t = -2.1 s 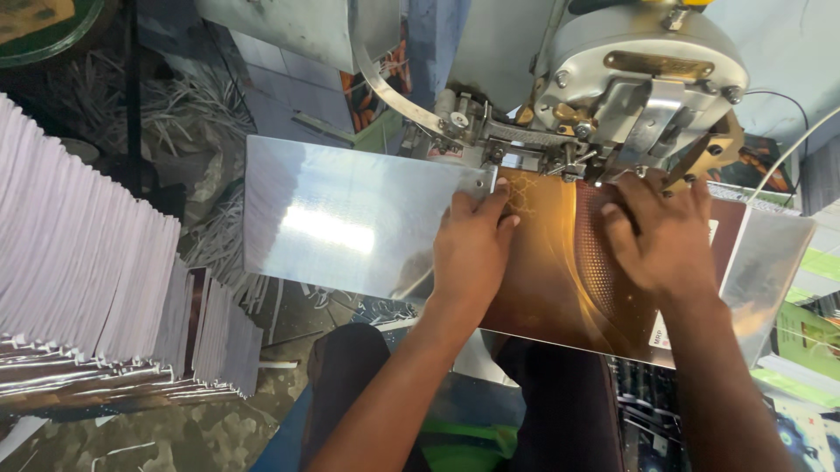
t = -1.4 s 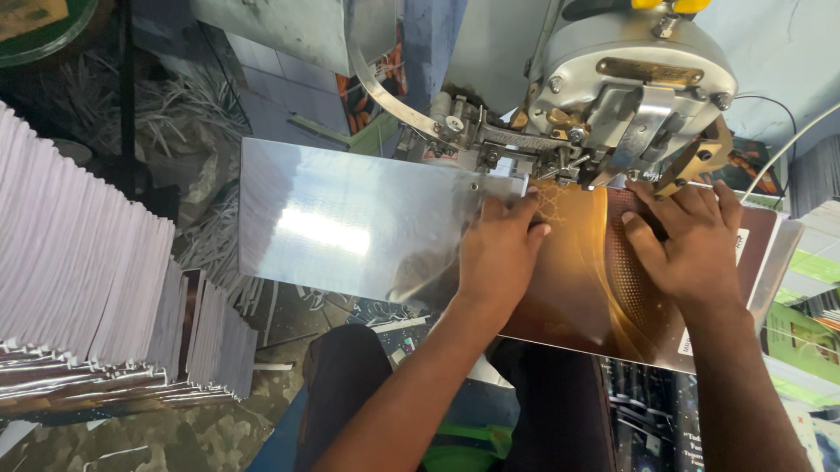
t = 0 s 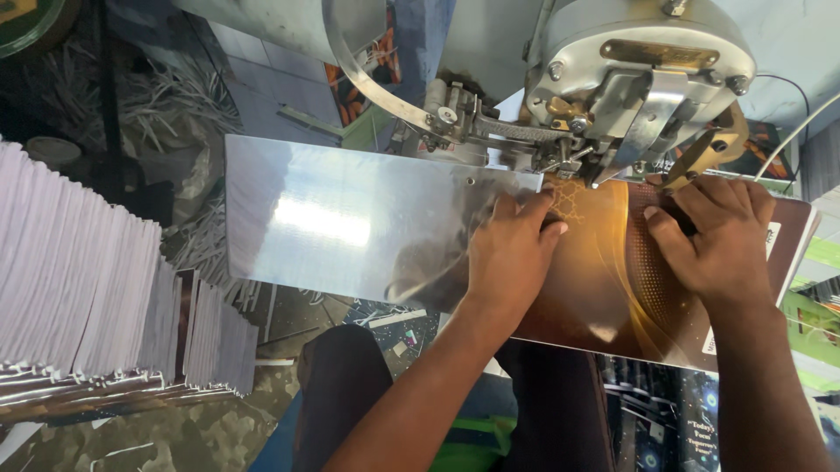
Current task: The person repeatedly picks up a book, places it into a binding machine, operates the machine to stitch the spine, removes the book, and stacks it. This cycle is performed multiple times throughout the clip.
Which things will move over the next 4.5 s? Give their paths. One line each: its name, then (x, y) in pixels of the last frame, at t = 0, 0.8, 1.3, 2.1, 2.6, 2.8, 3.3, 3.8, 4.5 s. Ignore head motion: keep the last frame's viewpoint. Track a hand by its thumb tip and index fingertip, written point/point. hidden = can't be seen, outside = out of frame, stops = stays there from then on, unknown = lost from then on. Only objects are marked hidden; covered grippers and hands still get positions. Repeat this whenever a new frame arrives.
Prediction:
brown noteX notebook: (660, 271) (748, 289) outside outside outside outside outside outside outside
left hand: (563, 230)/(550, 190) (649, 289)/(625, 272) outside/(813, 316) (786, 279)/(793, 286) (718, 261)/(721, 266) (719, 262)/(720, 262) (748, 274)/(737, 271) (743, 278)/(737, 274) (747, 285)/(739, 278)
right hand: (651, 219)/(667, 198) (740, 255)/(765, 173) outside outside outside outside outside outside outside

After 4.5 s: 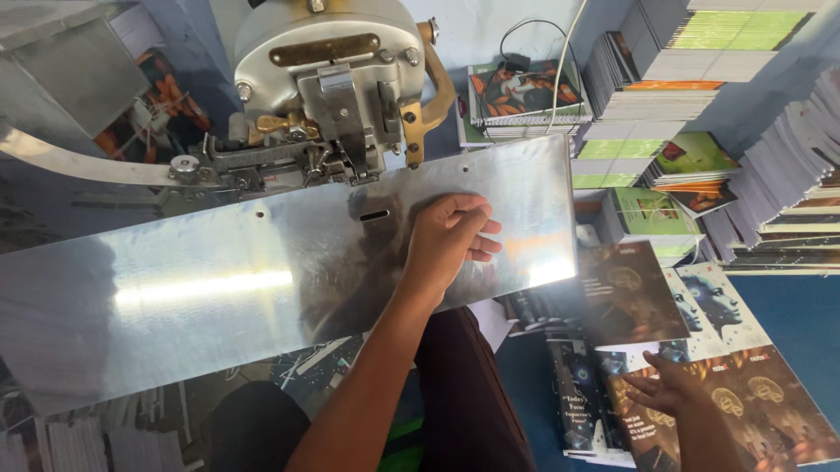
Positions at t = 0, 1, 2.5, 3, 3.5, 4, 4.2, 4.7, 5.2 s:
left hand: (482, 211)/(486, 205) (408, 231)/(405, 217) outside outside outside outside outside outside outside
right hand: (645, 352)/(644, 355) (520, 205)/(525, 171) (290, 234)/(282, 214) (296, 237)/(289, 219) (305, 240)/(296, 216) (33, 378)/(54, 330) outside outside outside

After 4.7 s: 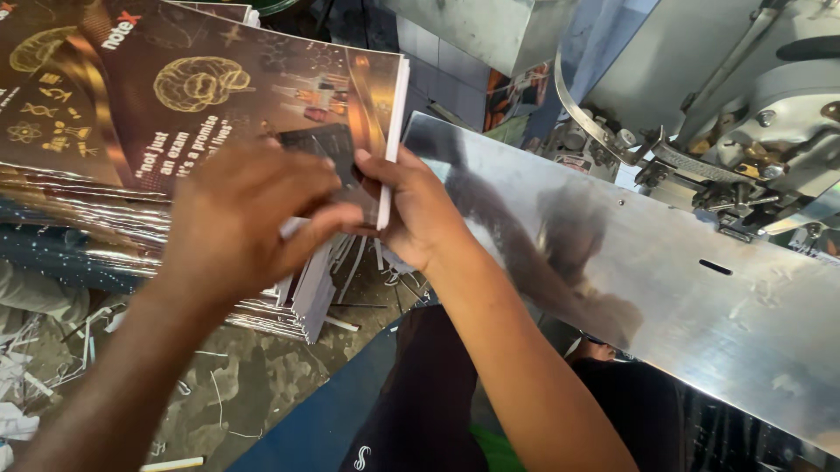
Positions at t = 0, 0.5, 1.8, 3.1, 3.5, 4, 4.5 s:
brown noteX notebook: (217, 118) (341, 146) (509, 247) (436, 225) (438, 216) (450, 180) (459, 194)
left hand: (356, 211)/(334, 177) (368, 68)/(355, 17) (389, 223)/(398, 213) (319, 251)/(323, 232) (309, 217)/(318, 200) (316, 125)/(319, 134) (347, 100)/(362, 99)
right hand: (366, 157)/(353, 144) (447, 195)/(443, 161) (589, 314)/(582, 285) (538, 363)/(550, 313) (521, 343)/(519, 317) (528, 269)/(522, 243) (555, 196)/(546, 207)

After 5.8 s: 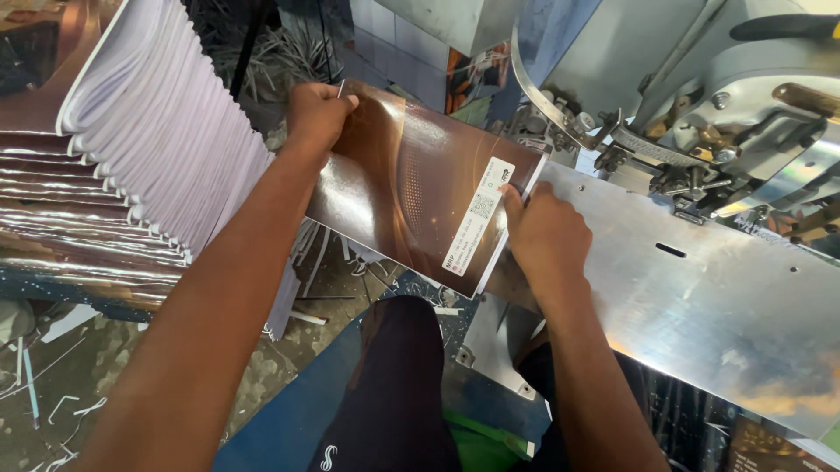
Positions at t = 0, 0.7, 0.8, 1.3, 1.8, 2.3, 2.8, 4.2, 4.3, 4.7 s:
brown noteX notebook: (423, 186) (455, 197) (466, 203) (511, 223) (564, 241) (574, 247) (575, 251) (630, 277) (634, 278) (645, 286)
left hand: (355, 98)/(353, 99) (391, 112)/(373, 119) (399, 114)/(379, 120) (440, 133)/(416, 136) (491, 149)/(464, 147) (505, 157)/(479, 157) (501, 163)/(501, 130) (560, 183)/(554, 153) (561, 186)/(550, 153) (573, 190)/(566, 167)
right hand: (505, 191)/(535, 208) (554, 202)/(571, 227) (562, 205)/(580, 231) (611, 223)/(631, 245) (669, 245)/(692, 264) (682, 258)/(724, 223) (682, 262)/(724, 226) (752, 286)/(797, 249) (757, 287)/(799, 251) (726, 283)/(770, 239)

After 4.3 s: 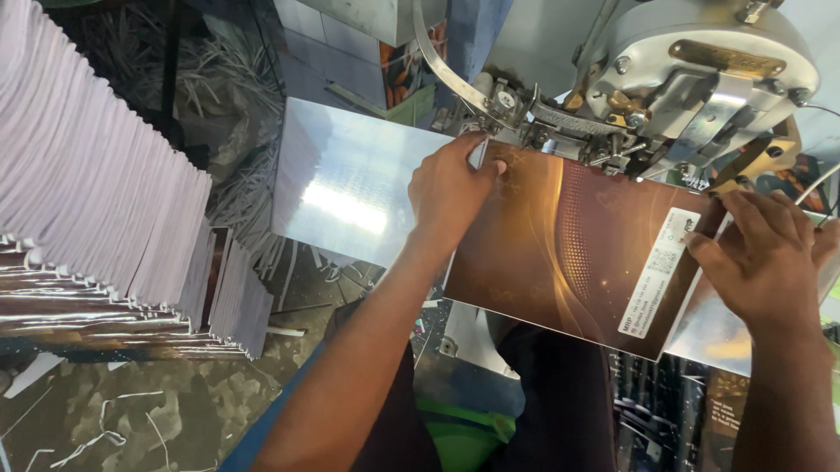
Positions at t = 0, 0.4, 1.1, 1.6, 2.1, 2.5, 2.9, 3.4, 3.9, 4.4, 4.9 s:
brown noteX notebook: (581, 249) (591, 256) (611, 264) (641, 273) (672, 279) (683, 282) (684, 281) (688, 284) (703, 298) (829, 318) outside
left hand: (500, 168)/(486, 136) (511, 171)/(501, 149) (524, 194)/(523, 158) (552, 204)/(554, 169) (572, 225)/(578, 180) (578, 227)/(583, 189) (582, 228)/(590, 192) (587, 229)/(593, 190) (618, 260)/(629, 204) outside/(777, 325) outside
right hand: (695, 243)/(729, 203) (668, 242)/(703, 194) (636, 239)/(670, 190) (634, 238)/(672, 187) (620, 231)/(663, 185) (629, 233)/(671, 184) (637, 235)/(674, 188) (650, 242)/(680, 188) (734, 275)/(748, 209) outside outside

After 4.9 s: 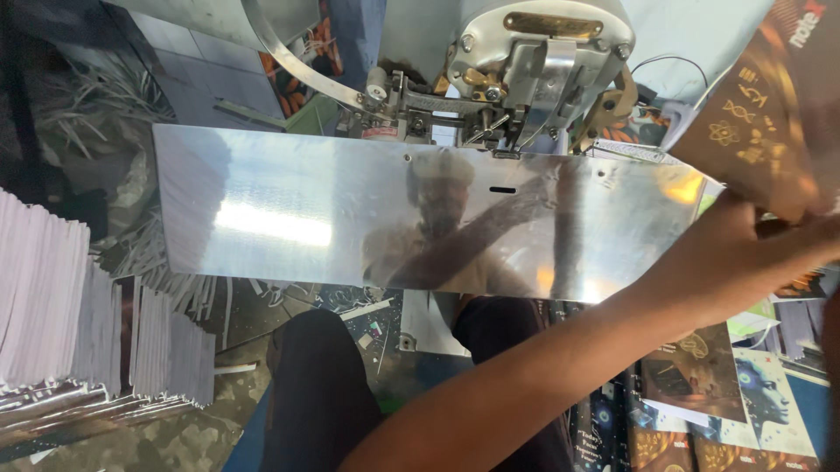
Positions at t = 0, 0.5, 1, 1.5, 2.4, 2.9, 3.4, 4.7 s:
brown noteX notebook: (774, 118) (688, 216) (691, 216) (707, 236) outside (834, 355) (707, 351) (707, 351)
left hand: (814, 222)/(803, 232) (629, 228)/(631, 233) (607, 228)/(611, 223) (615, 236)/(615, 225) (612, 241)/(608, 227) (614, 244)/(610, 230) (612, 243)/(608, 228) (426, 219)/(420, 196)
right hand: (769, 233)/(774, 205) (654, 270)/(650, 235) (736, 307)/(783, 303) (701, 338)/(707, 308) (838, 409)/outside (771, 412)/(762, 411) (759, 415)/(747, 421) (473, 212)/(477, 180)

